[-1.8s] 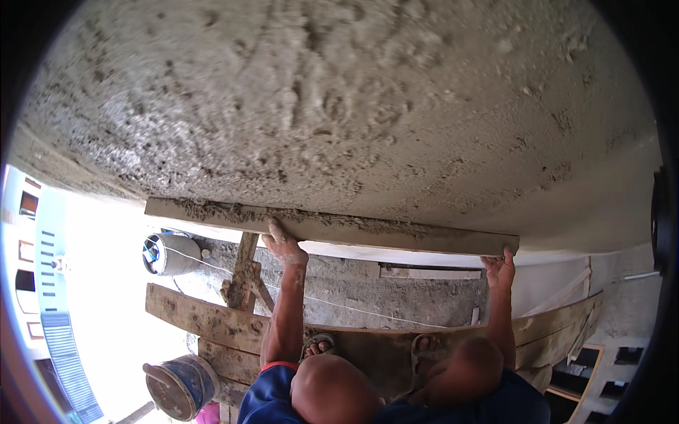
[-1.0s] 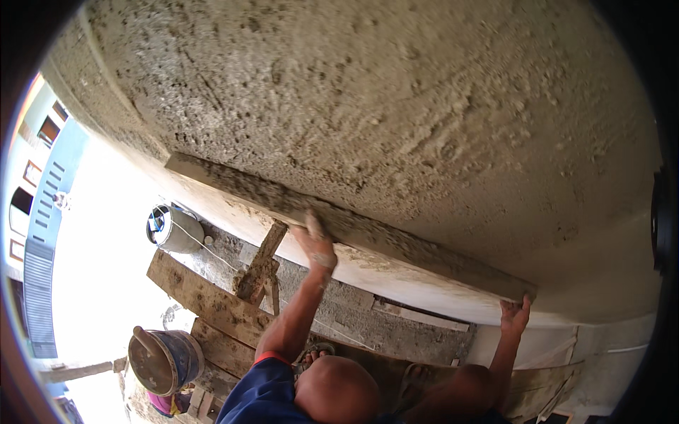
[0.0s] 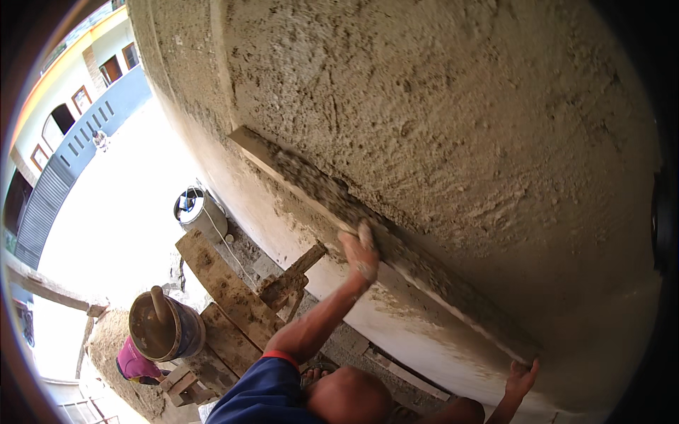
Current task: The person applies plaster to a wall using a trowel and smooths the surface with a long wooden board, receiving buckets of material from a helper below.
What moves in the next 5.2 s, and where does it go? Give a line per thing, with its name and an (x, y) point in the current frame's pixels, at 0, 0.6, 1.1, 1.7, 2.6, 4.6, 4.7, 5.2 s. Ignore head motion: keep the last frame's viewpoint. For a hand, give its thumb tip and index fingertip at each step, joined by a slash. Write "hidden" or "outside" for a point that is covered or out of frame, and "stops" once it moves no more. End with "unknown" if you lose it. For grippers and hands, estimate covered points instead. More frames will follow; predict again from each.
long wooden screed board: (398, 252) (386, 204) (401, 199) (461, 200) (390, 345) (389, 323) (368, 314) (399, 264)
left hand: (364, 223)/(357, 226) (313, 151)/(315, 165) (293, 118)/(304, 139) (405, 149)/(396, 162) (364, 330)/(369, 334) (327, 269)/(334, 271) (323, 273)/(328, 276) (361, 232)/(362, 231)
right hand: (538, 360)/(533, 354) (547, 333)/(540, 328) (560, 320)/(551, 312) (602, 345)/(597, 338) (511, 405)/(511, 396) (495, 382)/(495, 375) (478, 372)/(474, 371) (512, 372)/(532, 361)

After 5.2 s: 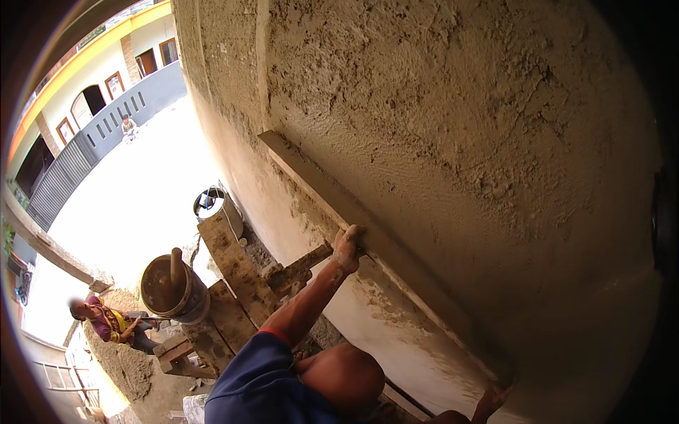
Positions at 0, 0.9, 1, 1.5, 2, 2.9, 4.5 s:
long wooden screed board: (390, 260) (443, 172) (446, 175) (469, 223) (489, 118) (480, 4) (549, 62)
left hand: (360, 226)/(362, 227) (300, 63)/(308, 64) (291, 56)/(301, 57) (365, 119)/(374, 127) (298, 9)/(310, 11) outside outside
right hand: (495, 381)/(516, 372) (548, 318)/(571, 292) (548, 307)/(571, 276) (554, 361)/(570, 342) (605, 276)/(628, 239) unknown

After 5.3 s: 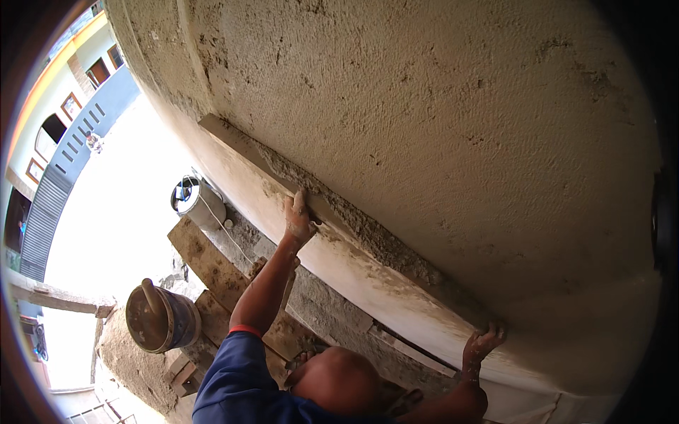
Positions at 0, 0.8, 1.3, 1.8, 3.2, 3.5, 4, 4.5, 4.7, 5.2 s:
long wooden screed board: (350, 223) (336, 229) (365, 90) hidden (355, 185) (336, 213) (338, 244) (350, 257) (352, 261) (336, 209)
left hand: (301, 189)/(304, 194) (301, 207)/(305, 212) (275, 36)/(296, 51) unknown
right hand: (478, 333)/(494, 321) (457, 328)/(471, 318) (565, 317)/(581, 311) unknown

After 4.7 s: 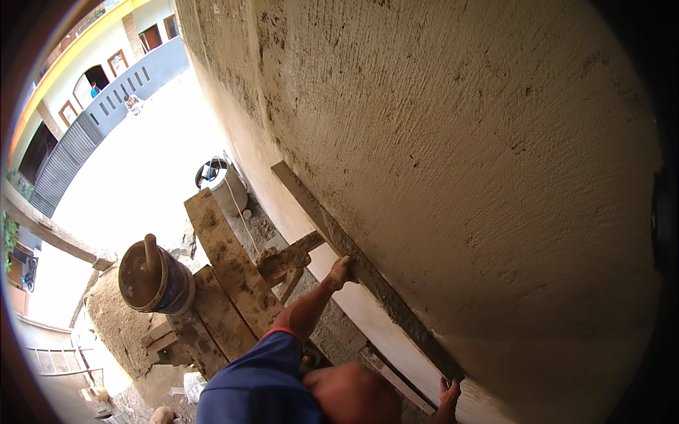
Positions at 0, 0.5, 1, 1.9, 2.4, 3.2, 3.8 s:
long wooden screed board: (366, 273) (364, 214) (439, 93) hidden hidden hidden hidden
left hand: (351, 256)/(357, 260) (335, 179)/(339, 181) outside/(386, 11) unknown
right hand: (457, 377)/(454, 374) (464, 360)/(463, 354) (528, 370)/(545, 367) unknown

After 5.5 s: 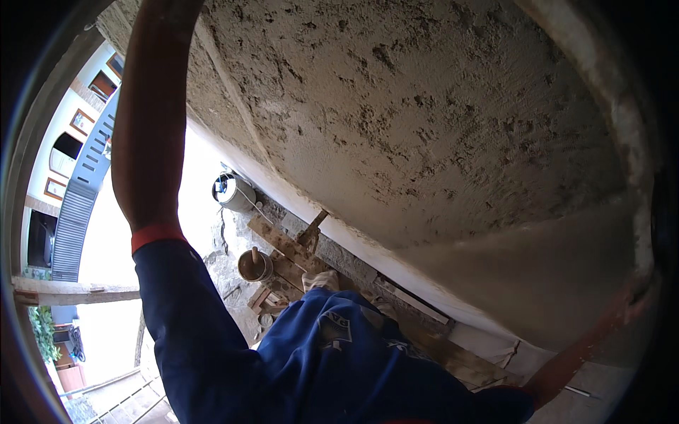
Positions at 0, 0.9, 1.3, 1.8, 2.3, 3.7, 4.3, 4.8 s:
long wooden screed board: (578, 53) (374, 250) (345, 263) (350, 275) (361, 301) (373, 311) (376, 300) (334, 316)
dark bucket of wet mortar: hidden (417, 374) (417, 374) (417, 374) (417, 374) (415, 373) (420, 354) (436, 322)

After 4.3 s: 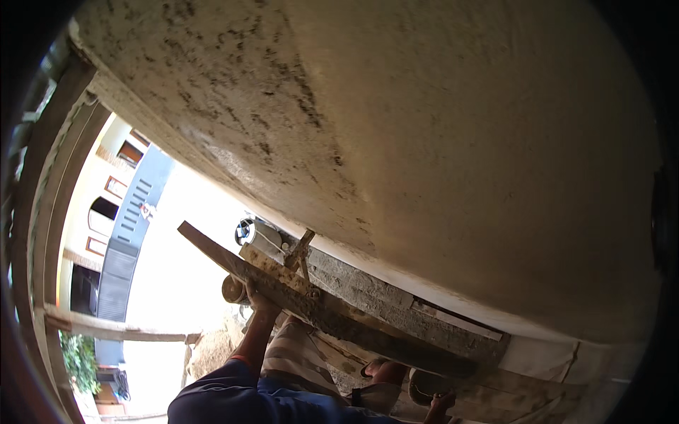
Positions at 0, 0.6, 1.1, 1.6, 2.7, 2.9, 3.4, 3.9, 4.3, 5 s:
long wooden screed board: (318, 315) (255, 329) (219, 354) (213, 381) (220, 392) (211, 384) (221, 384) (203, 368) (195, 352) (203, 376)
dark bucket of wet mortar: (430, 387) (434, 344) (355, 309) (288, 287) (269, 297) stops
trowel with wooden handle: hidden (231, 282) (231, 282) (231, 282) (231, 282) (231, 282) (231, 282) (231, 282) (233, 291) (213, 277)
left hand: (248, 280)/(264, 274) (207, 318)/(221, 308) (171, 354)/(183, 341) (153, 401)/(163, 392) outside/(185, 423) (172, 408)/(180, 404) (189, 389)/(187, 388) (203, 375)/(195, 382) (186, 360)/(184, 371) (219, 348)/(215, 345)
right hand: (447, 391)/(448, 390) (433, 351)/(435, 351) (360, 317)/(367, 314) (289, 299)/(291, 292) (280, 300)/(287, 303) (270, 313)/(270, 322) (269, 306)/(267, 312) (246, 287)/(245, 278) (235, 293)/(237, 282) (236, 279)/(236, 281)

